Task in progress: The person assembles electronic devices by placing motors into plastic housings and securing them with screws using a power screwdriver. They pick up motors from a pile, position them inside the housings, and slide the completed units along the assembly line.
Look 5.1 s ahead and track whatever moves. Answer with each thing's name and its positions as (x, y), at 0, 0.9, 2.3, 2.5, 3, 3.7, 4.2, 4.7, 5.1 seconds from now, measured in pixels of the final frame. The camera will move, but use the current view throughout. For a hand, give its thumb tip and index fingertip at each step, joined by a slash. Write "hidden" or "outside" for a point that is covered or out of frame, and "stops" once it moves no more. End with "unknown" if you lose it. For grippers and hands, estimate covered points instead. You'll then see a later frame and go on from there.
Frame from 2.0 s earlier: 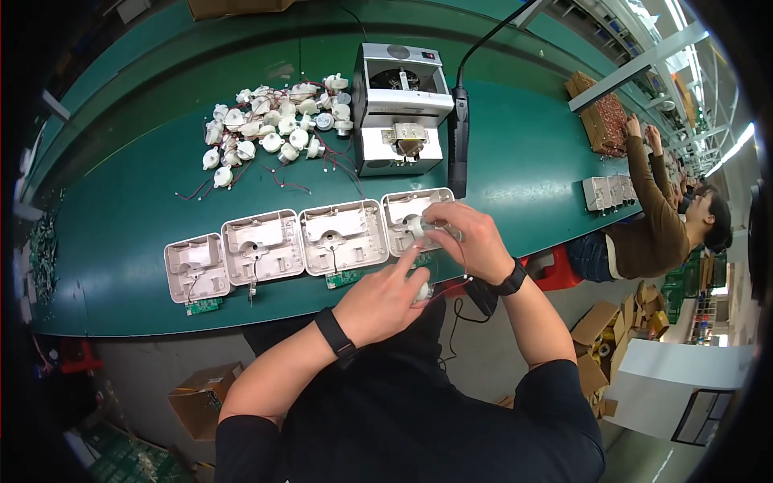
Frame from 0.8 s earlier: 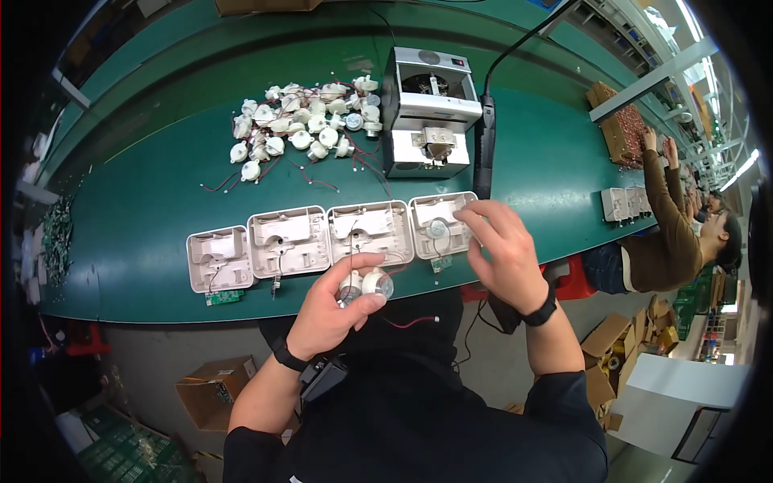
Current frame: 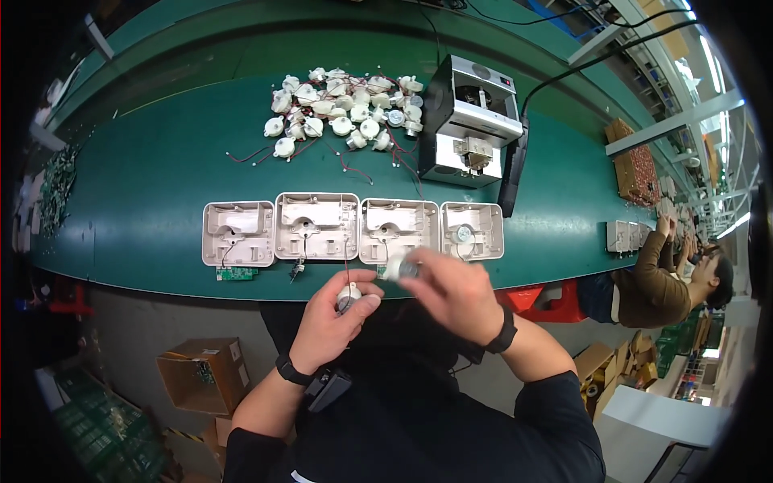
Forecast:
small round white motor: (401, 268) (390, 235) stops
small round white motor: hidden hidden (349, 294) (344, 291) (350, 304) (321, 226) (314, 227) (309, 229) (307, 229)
small round white motor: (349, 297) (368, 294) (366, 313) (354, 318) (338, 332) (277, 317) (275, 321) (273, 318) (293, 309)
left hand: (377, 304)/(374, 277) (383, 303)/(374, 257) (353, 309)/(372, 295) (332, 289)/(366, 304) (321, 277)/(352, 330) (302, 309)/(290, 293) (297, 328)/(290, 296) (290, 328)/(283, 287) (310, 315)/(308, 281)
right hand: (404, 289)/(408, 262) (389, 245)/(393, 231) (397, 297)/(396, 293) (397, 312)/(397, 308) (361, 326)/(347, 297) (318, 240)/(312, 223) (315, 237)/(314, 226) (315, 236)/(311, 223) (340, 308)/(339, 299)

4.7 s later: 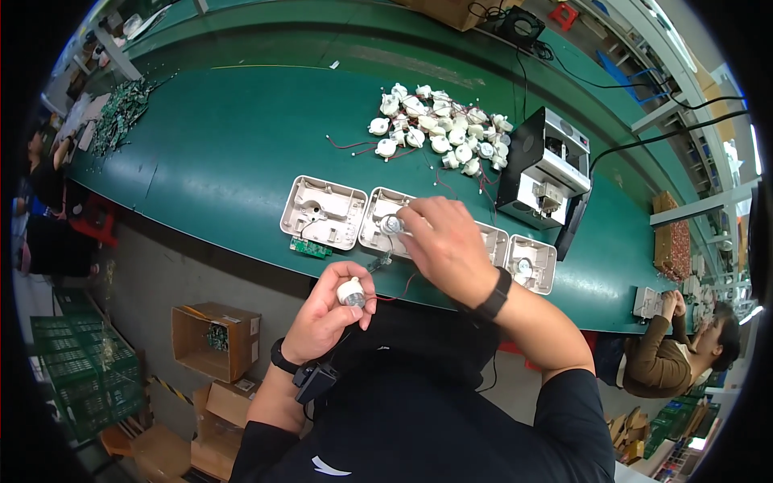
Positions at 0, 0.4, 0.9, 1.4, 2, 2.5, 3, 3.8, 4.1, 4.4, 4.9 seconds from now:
white plastic housing: (324, 213) (324, 213) (324, 213) (324, 213) (324, 213) (329, 213) (374, 210) stops
small round white motor: (351, 293) (385, 289) (412, 322) (339, 219) (334, 201) (328, 213) (362, 211) stops
black power screwdriver: (571, 221) (571, 221) (571, 221) (571, 221) (571, 221) (574, 222) (646, 204) (622, 274) (609, 273) (595, 273) (618, 250)
left hand: (358, 309)/(363, 269) (380, 301)/(385, 270) (395, 335)/(405, 309) (316, 234)/(312, 214) (308, 223)/(304, 193) (305, 207)/(295, 181) (302, 204)/(293, 182) (299, 203)/(294, 184) (289, 202)/(282, 183) (288, 202)/(281, 183) (309, 201)/(300, 180)
right hand: (405, 231)/(407, 218) (416, 299)/(414, 292) (419, 294)/(417, 292) (434, 314)/(438, 284) (580, 266)/(590, 253) (578, 194)/(570, 197) (643, 177)/(640, 178) (610, 255)/(618, 250) (594, 253)/(604, 249) (575, 253)/(589, 250) (599, 233)/(610, 230)

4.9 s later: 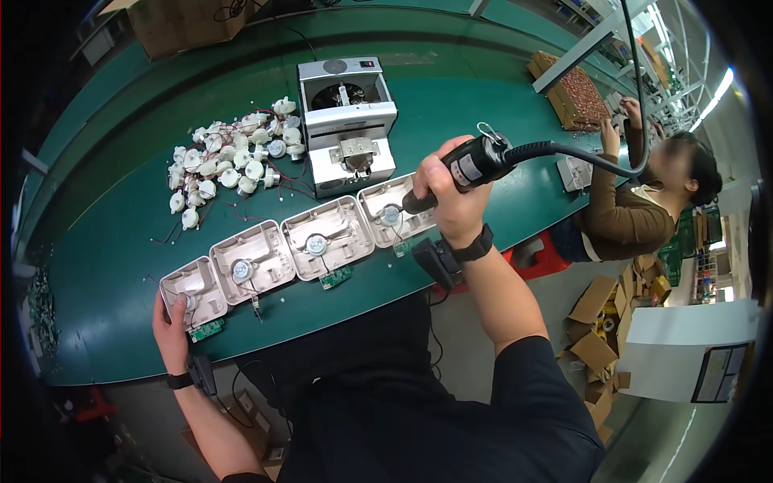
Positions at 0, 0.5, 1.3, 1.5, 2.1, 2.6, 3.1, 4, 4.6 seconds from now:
white plastic housing: (327, 238) (327, 238) (327, 238) (327, 238) (327, 238) (327, 238) (327, 238) (327, 238) (346, 274)
white plastic housing: (193, 293) (193, 293) (193, 293) (193, 293) (217, 285) (220, 287) (220, 288) (242, 286) (242, 282)
small round white motor: (316, 244) (316, 244) (316, 244) (316, 244) (316, 244) (316, 244) (316, 244) (336, 256) (354, 268)
small round white motor: (186, 302) (186, 302) (186, 302) (186, 302) (208, 293) (212, 294) (212, 296) (235, 293) (235, 291)
black power screwdriver: (459, 171) (417, 88) (408, 172) (406, 172) (427, 108) (410, 201) (386, 202) (411, 220) (426, 208)
left hand: (178, 297)/(167, 281) (186, 299)/(174, 284) (191, 297)/(180, 282) (192, 297)/(179, 281) (205, 291)/(188, 275) (208, 291)/(193, 277) (209, 292)/(192, 275) (228, 292)/(207, 275) (231, 287)/(209, 272)
right hand: (425, 165)/(440, 151) (388, 82)/(398, 71) (407, 167)/(418, 155) (403, 166)/(415, 153) (406, 101)/(414, 95) (387, 196)/(399, 175) (372, 199)/(383, 180) (388, 205)/(398, 186) (404, 191)/(408, 167)

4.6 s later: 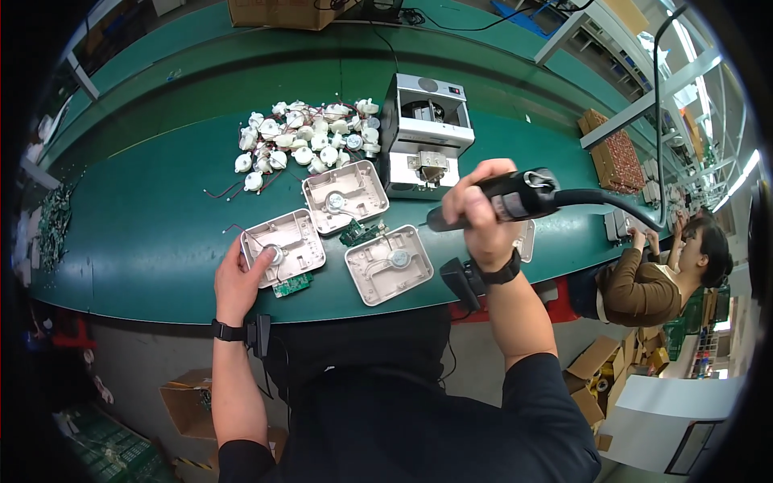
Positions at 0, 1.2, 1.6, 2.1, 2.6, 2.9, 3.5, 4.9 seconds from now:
white plastic housing: (389, 264) (418, 262) (424, 260) (436, 252) stops
white plastic housing: (345, 196) (345, 196) (345, 196) (349, 200) (356, 248) (405, 249) stops
small round white motor: (400, 258) (408, 260) (414, 258) (427, 251) (427, 251) (427, 251) hidden hidden
small round white motor: (335, 202) (335, 202) (335, 202) (340, 207) (345, 254) (352, 257) stops
black power screwdriver: (493, 202) (537, 240) (561, 287) (566, 299) (551, 276) (535, 169) (448, 171) (494, 238)
left hand: (269, 252)/(250, 233) (414, 334)/(418, 310) (402, 299)/(408, 284) (342, 242)/(347, 229) (334, 289)/(340, 277) (250, 272)/(235, 258) (322, 283)/(304, 246) (239, 278)/(227, 264)
right hand: (467, 194)/(474, 174) (526, 223)/(535, 209) (552, 283)/(561, 261) (559, 303)/(568, 273) (536, 271)/(547, 241) (519, 147)/(524, 137) (437, 128)/(436, 141) (470, 219)/(479, 194)

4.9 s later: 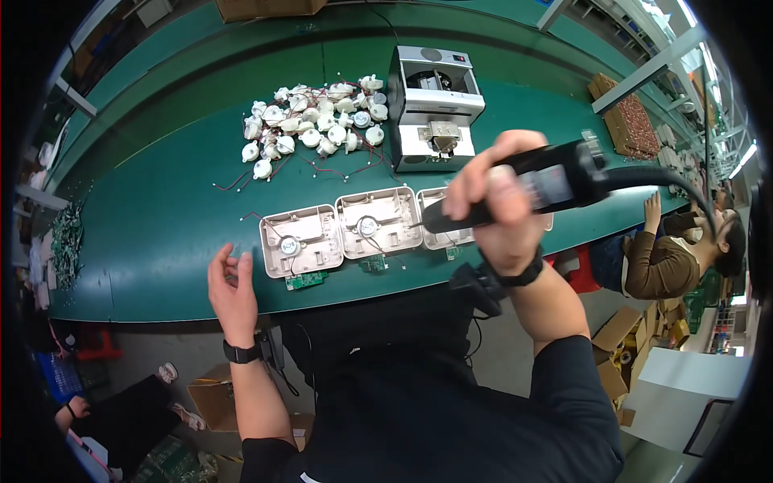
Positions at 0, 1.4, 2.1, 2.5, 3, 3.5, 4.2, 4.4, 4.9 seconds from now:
white plastic housing: (301, 240) (346, 229) (335, 230) (336, 229) (338, 228) (383, 223) (375, 223) stops
small round white motor: (289, 245) (335, 235) (327, 236) (328, 235) (328, 233) (371, 228) stops
black power screwdriver: (517, 188) (520, 97) (448, 179) (445, 184) (442, 185) (515, 96) (437, 186) (427, 191) (513, 97)
left hand: (247, 257)/(233, 244) (326, 245)/(296, 222) (336, 241)/(304, 215) unknown
right hand: (492, 168)/(498, 144) (503, 72)/(510, 65) (410, 179)/(426, 155) (402, 187)/(419, 160) (397, 189)/(412, 164) (494, 73)/(500, 70) (393, 188)/(410, 165) (384, 194)/(398, 170) (491, 74)/(500, 64)

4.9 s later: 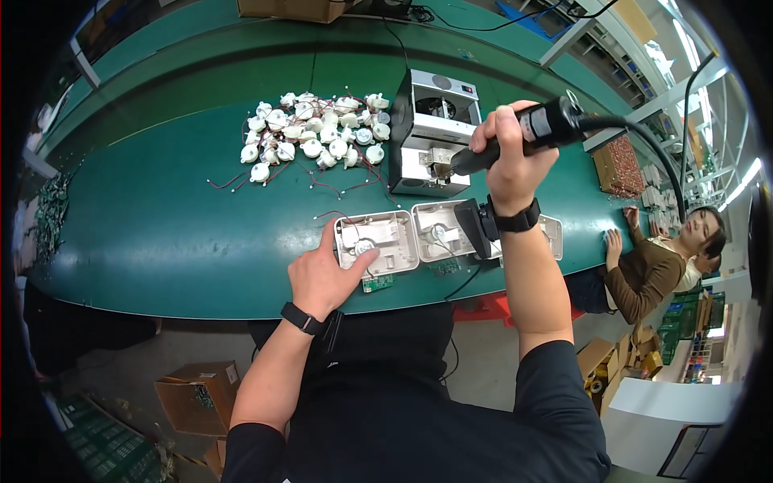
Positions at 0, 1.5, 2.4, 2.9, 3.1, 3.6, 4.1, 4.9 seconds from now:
white plastic housing: (547, 237) (547, 237) (577, 226) (603, 208) (615, 224) hidden hidden hidden
white plastic housing: (489, 235) (489, 235) (589, 228) (616, 206) (613, 216) hidden hidden hidden
white plastic housing: (446, 229) (446, 229) (490, 223) (555, 209) (574, 213) hidden hidden hidden
white plastic housing: (376, 244) (400, 240) (462, 233) (542, 212) (553, 211) (565, 227) hidden hidden
small round white motor: (499, 233) (499, 233) (539, 229) (581, 214) hidden hidden hidden hidden
small round white motor: (438, 232) (438, 232) (482, 224) (552, 210) hidden hidden hidden hidden
small round white motor: (365, 248) (361, 245) (402, 238) (503, 219) (537, 215) hidden hidden hidden
black power screwdriver: (519, 135) (527, 309) (599, 222) (649, 187) (657, 213) (574, 203) (546, 216) (541, 197)
white plastic housing: hidden hidden (129, 235) (129, 235) (129, 235) (129, 235) (129, 229) (341, 224)
left hand: (371, 253)/(337, 219) (364, 260)/(332, 217) (396, 250)/(374, 214) (499, 232)/(478, 202) (528, 227)/(514, 203) (439, 258)/(435, 240) (110, 227)/(103, 229) (296, 228)/(287, 225)
right hand: (502, 112)/(511, 104) (482, 313)/(503, 276) (598, 203)/(602, 206) (650, 170)/(651, 172) (667, 196)/(668, 195) (586, 184)/(585, 181) (552, 199)/(552, 197) (538, 176)/(539, 177)

